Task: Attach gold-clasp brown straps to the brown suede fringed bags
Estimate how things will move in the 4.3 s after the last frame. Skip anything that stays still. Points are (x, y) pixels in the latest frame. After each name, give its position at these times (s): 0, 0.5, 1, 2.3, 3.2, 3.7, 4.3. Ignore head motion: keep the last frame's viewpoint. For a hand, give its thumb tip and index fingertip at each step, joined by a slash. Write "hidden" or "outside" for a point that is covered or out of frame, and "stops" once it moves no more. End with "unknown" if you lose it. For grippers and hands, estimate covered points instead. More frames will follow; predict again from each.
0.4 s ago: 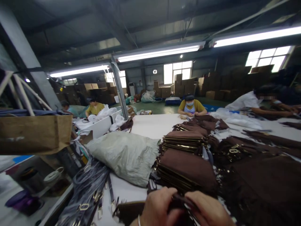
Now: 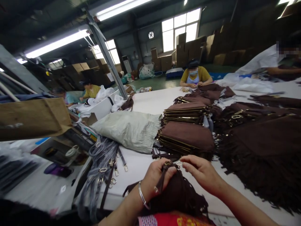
brown suede fringed bag: (175, 193) (166, 203) (164, 204) (189, 200) (239, 224) (227, 208) (219, 200)
brown strap with gold clasp: hidden hidden (149, 179) (199, 149) (256, 214) (252, 197) (239, 193)
left hand: (176, 169)/(175, 171) (163, 182)/(169, 172) (158, 192)/(161, 187) (178, 190)/(182, 190) (248, 224)/outside (230, 195)/(236, 196) (216, 178)/(217, 180)
right hand: (183, 165)/(179, 163) (171, 187)/(170, 193) (168, 188)/(169, 192) (189, 155)/(185, 153) (255, 215)/(238, 201) (244, 193)/(234, 182) (232, 189)/(226, 187)

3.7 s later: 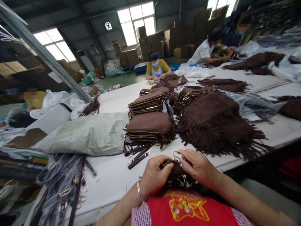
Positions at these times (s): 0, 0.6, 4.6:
brown suede fringed bag: (177, 176) (174, 174) (188, 103)
brown strap with gold clasp: (185, 160) (179, 161) hidden
gray plastic stool: (268, 200) (268, 200) outside
left hand: (171, 166)/(175, 164) (164, 155)/(166, 157) (161, 176)/(166, 171)
right hand: (181, 159)/(176, 154) (175, 160)/(172, 160) outside

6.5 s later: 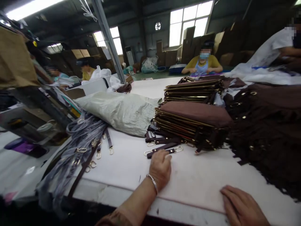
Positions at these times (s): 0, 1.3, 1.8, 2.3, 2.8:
brown strap with gold clasp: (164, 153) hidden hidden outside (271, 225)
pale green woven sack: (121, 112) (121, 112) (122, 115) (122, 122) (123, 141)
left hand: (168, 164)/(172, 157) (143, 141)/(146, 143) unknown

